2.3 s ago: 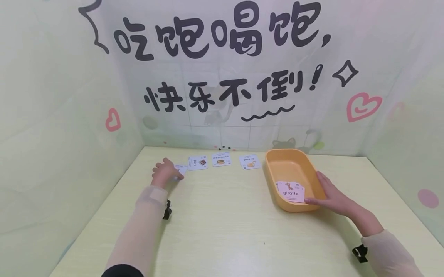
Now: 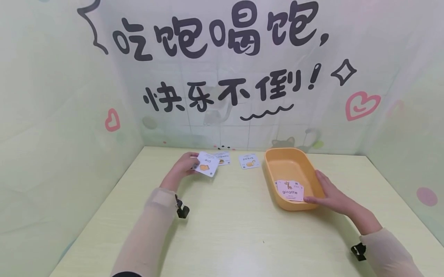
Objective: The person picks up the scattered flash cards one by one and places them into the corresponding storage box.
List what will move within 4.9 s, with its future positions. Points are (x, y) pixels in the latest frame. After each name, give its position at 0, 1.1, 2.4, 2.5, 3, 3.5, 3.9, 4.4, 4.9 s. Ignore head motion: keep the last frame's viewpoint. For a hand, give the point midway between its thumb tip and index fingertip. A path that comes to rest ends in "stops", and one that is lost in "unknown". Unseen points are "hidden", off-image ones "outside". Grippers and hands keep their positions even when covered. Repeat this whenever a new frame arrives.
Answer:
pie flash card: (206, 164) (256, 168) (292, 192) stops
left hand: (193, 159) (242, 160) (267, 169) (266, 168) (253, 161) (231, 153) (213, 148) (193, 154) (190, 169)

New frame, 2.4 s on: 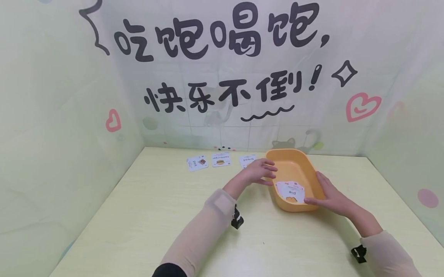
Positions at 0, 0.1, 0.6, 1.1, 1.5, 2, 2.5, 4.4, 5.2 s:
pork flash card: (197, 163) (197, 163) (197, 163) (197, 163) (198, 162) (199, 162) (199, 165) (203, 171) (224, 166)
left hand: (268, 170) (266, 169) (253, 162) (231, 153) (214, 149) (194, 154) (190, 170) (190, 165) (212, 161)

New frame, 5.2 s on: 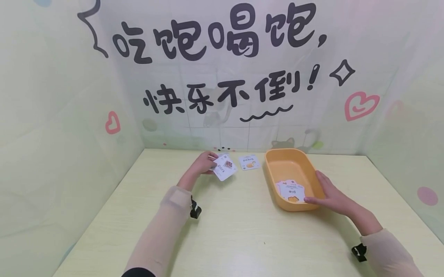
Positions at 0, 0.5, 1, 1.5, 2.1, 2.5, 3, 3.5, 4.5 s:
pork flash card: (224, 167) (242, 169) (263, 173) (280, 182) (290, 191) stops
hamburger flash card: (220, 160) (220, 160) (220, 160) (220, 160) (220, 160) (220, 160) (220, 160) (222, 161) (219, 174)
left hand: (211, 162) (230, 162) (250, 165) (266, 167) (261, 168) (250, 165) (233, 161) (215, 168) (210, 170)

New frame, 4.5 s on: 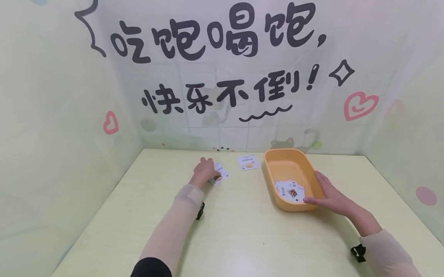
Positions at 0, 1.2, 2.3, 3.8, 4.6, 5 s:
hamburger flash card: (218, 174) (240, 170) (285, 188) (292, 193) stops
bread flash card: (249, 163) (249, 163) (249, 163) (248, 166) (246, 170) (245, 174)
left hand: (210, 170) (226, 164) (270, 174) (235, 171) (233, 175) (232, 182)

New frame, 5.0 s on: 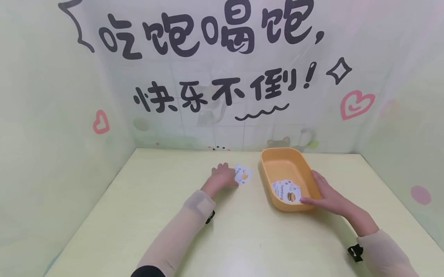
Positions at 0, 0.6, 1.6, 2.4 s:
bread flash card: (241, 175) (243, 175) (236, 175) (262, 164)
left hand: (228, 182) (233, 170) (226, 172) (247, 160)

